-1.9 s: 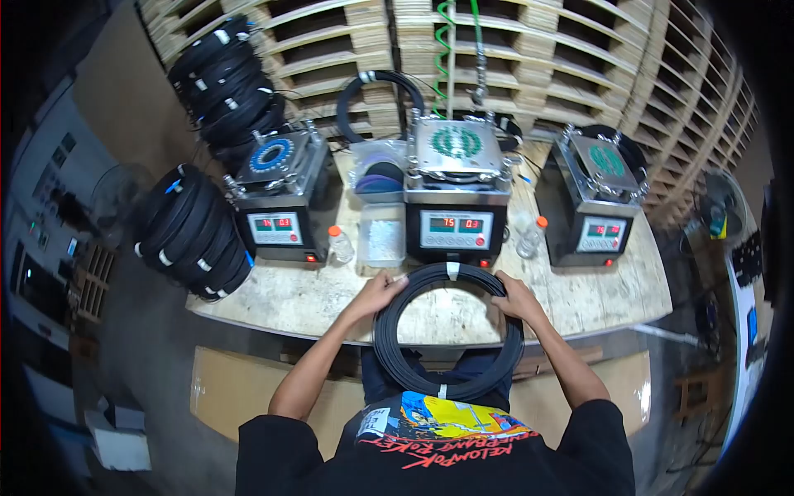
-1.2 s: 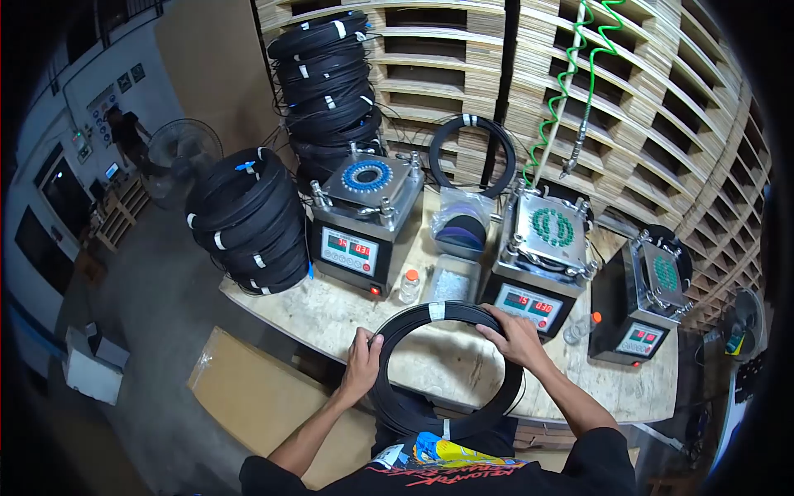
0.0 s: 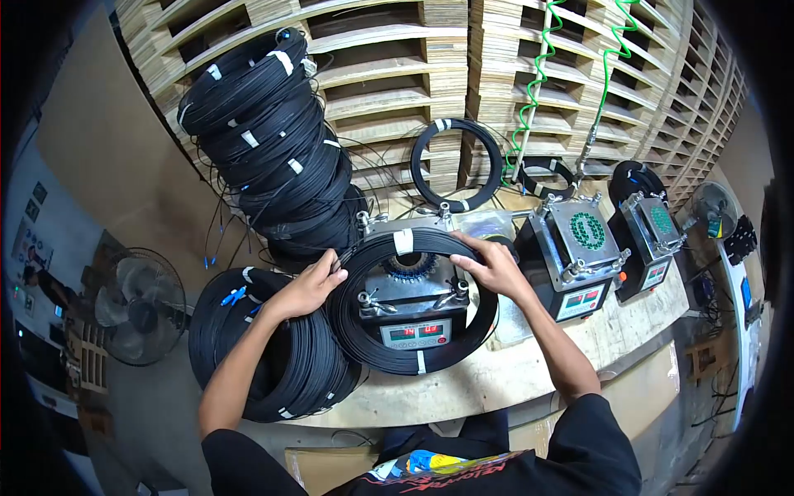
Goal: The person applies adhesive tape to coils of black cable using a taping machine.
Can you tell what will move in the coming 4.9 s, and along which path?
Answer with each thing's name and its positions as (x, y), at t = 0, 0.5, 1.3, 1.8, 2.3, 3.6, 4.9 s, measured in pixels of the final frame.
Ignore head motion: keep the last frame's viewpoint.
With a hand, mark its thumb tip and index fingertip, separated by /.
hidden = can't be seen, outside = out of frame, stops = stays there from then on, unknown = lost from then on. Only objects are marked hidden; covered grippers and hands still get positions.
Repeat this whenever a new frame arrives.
black cable coil with white tape and blue connectors: (412, 301) (414, 310) (417, 334) (415, 333) (422, 358) (414, 312) (415, 312)
left hand: (347, 272)/(333, 273) (352, 277)/(340, 275) (366, 320)/(371, 309) (394, 339)/(406, 322) (330, 227)/(326, 205) (367, 213)/(367, 208) (366, 214)/(365, 209)
right hand: (454, 260)/(456, 237) (456, 271)/(456, 247) (485, 317)/(476, 310) (447, 341)/(440, 325) (488, 225)/(483, 201) (429, 227)/(426, 224) (415, 226)/(417, 225)

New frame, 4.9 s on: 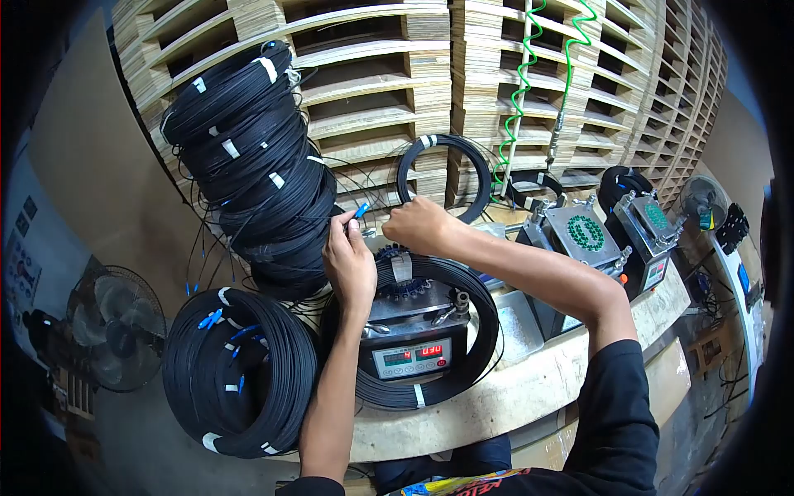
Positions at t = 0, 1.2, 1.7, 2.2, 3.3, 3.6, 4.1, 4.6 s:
left hand: (352, 222)/(351, 218) (375, 246)/(370, 243) (384, 228)/(386, 229) (378, 207)/(376, 226) (365, 233)/(366, 232) (365, 232)/(365, 231) (364, 230)/(364, 227) (368, 235)/(363, 219)
right hand: (406, 237)/(408, 237) (421, 232)/(421, 215) (424, 230)/(425, 220) (448, 205)/(443, 197) (449, 206)/(444, 197) (436, 205)/(434, 204) (439, 209)/(433, 200) (441, 244)/(437, 232)

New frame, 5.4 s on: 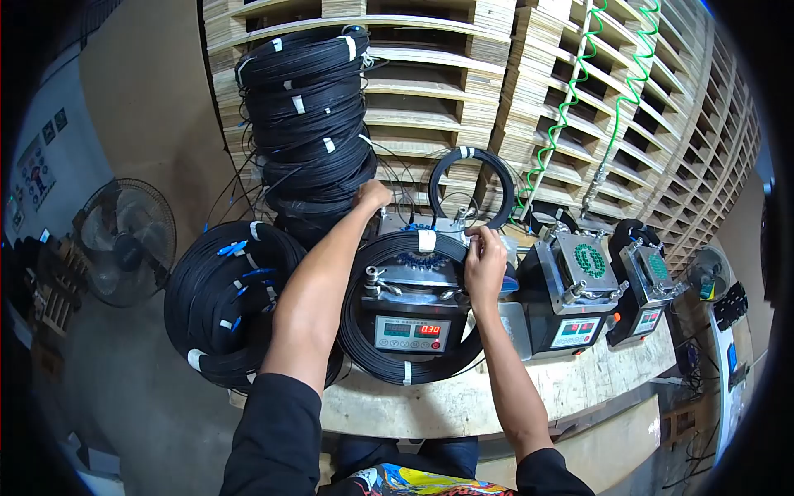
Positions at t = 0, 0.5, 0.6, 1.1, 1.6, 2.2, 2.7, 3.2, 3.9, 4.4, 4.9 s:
left hand: (382, 194)/(374, 196) (369, 198)/(363, 199) (371, 195)/(365, 191) (363, 196)/(352, 184) (403, 297)/(389, 277) (368, 288)/(356, 281) (363, 293)/(356, 287) (358, 290)/(351, 280) (358, 292)/(356, 279) (360, 291)/(355, 279) (361, 294)/(360, 286)
right hand: (477, 240)/(474, 234) (476, 241)/(473, 236) (475, 240)/(472, 237) (476, 240)/(473, 237) (477, 250)/(477, 240) (479, 272)/(480, 257) unknown

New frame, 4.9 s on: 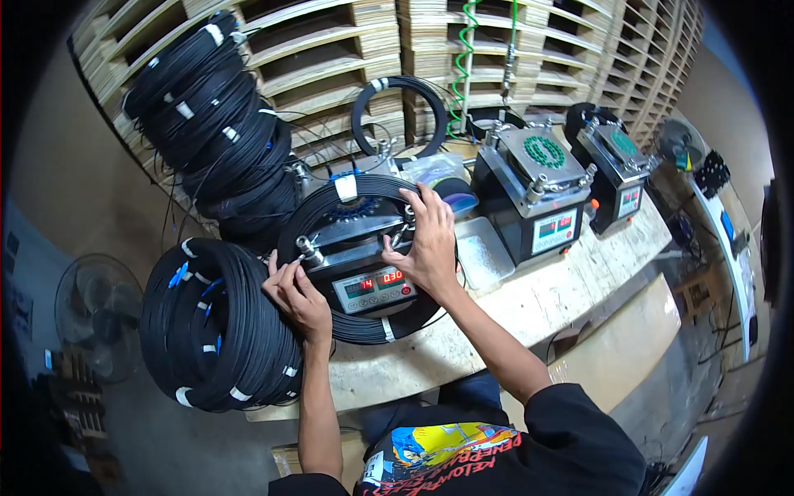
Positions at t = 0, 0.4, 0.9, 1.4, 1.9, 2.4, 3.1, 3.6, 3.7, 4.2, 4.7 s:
left hand: (300, 270)/(294, 262) (300, 270)/(295, 262) (300, 271)/(297, 263) (300, 271)/(298, 262) (299, 272)/(299, 262) (300, 273)/(297, 261) (296, 275)/(298, 261) (252, 174)/(240, 159) (261, 158)/(251, 150) (288, 159)/(297, 165) (300, 167)/(294, 169)
right hand: (395, 236)/(412, 187) (432, 227)/(435, 223) (431, 236)/(436, 227) (434, 235)/(441, 215) (413, 284)/(414, 255) (400, 296)/(387, 257) (433, 240)/(445, 225) (421, 153)/(424, 157) (401, 144)/(402, 142) (380, 149)/(386, 146) (369, 147)/(375, 139)

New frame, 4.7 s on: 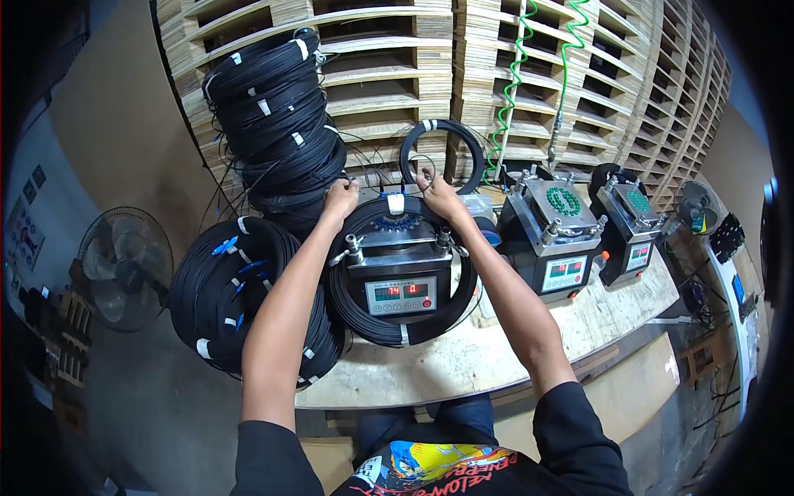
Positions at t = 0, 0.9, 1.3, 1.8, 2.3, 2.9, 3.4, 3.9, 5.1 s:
left hand: (356, 180)/(349, 182) (359, 194)/(350, 173) (359, 191)/(347, 174) (359, 192)/(346, 177) (355, 192)/(345, 176) (355, 197)/(349, 186) (355, 196)/(348, 183) (357, 198)/(349, 178) (362, 196)/(345, 172)
right hand: (417, 175)/(423, 170) (427, 186)/(429, 181) (422, 186)/(425, 179) (426, 185)/(430, 181) (427, 191)/(425, 185) (431, 187)/(430, 183) (430, 187)/(433, 183) (429, 187)/(432, 185) (426, 191)/(426, 183)

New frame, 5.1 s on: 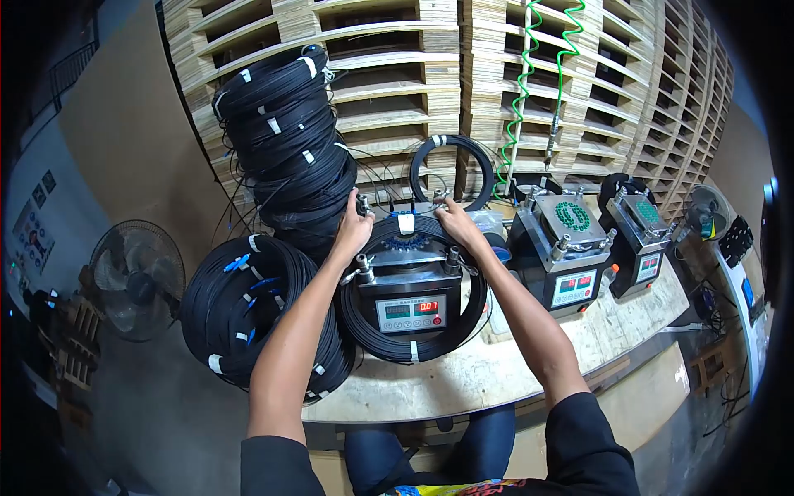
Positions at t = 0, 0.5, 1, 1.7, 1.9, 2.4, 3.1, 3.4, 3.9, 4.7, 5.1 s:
right hand: (436, 209)/(435, 201) (433, 200)/(436, 201) (438, 200)/(450, 201) (437, 203)/(448, 202) (437, 210)/(440, 203) (432, 200)/(442, 199) (433, 204)/(442, 204) (433, 201)/(440, 202) (435, 197)/(446, 203) stops

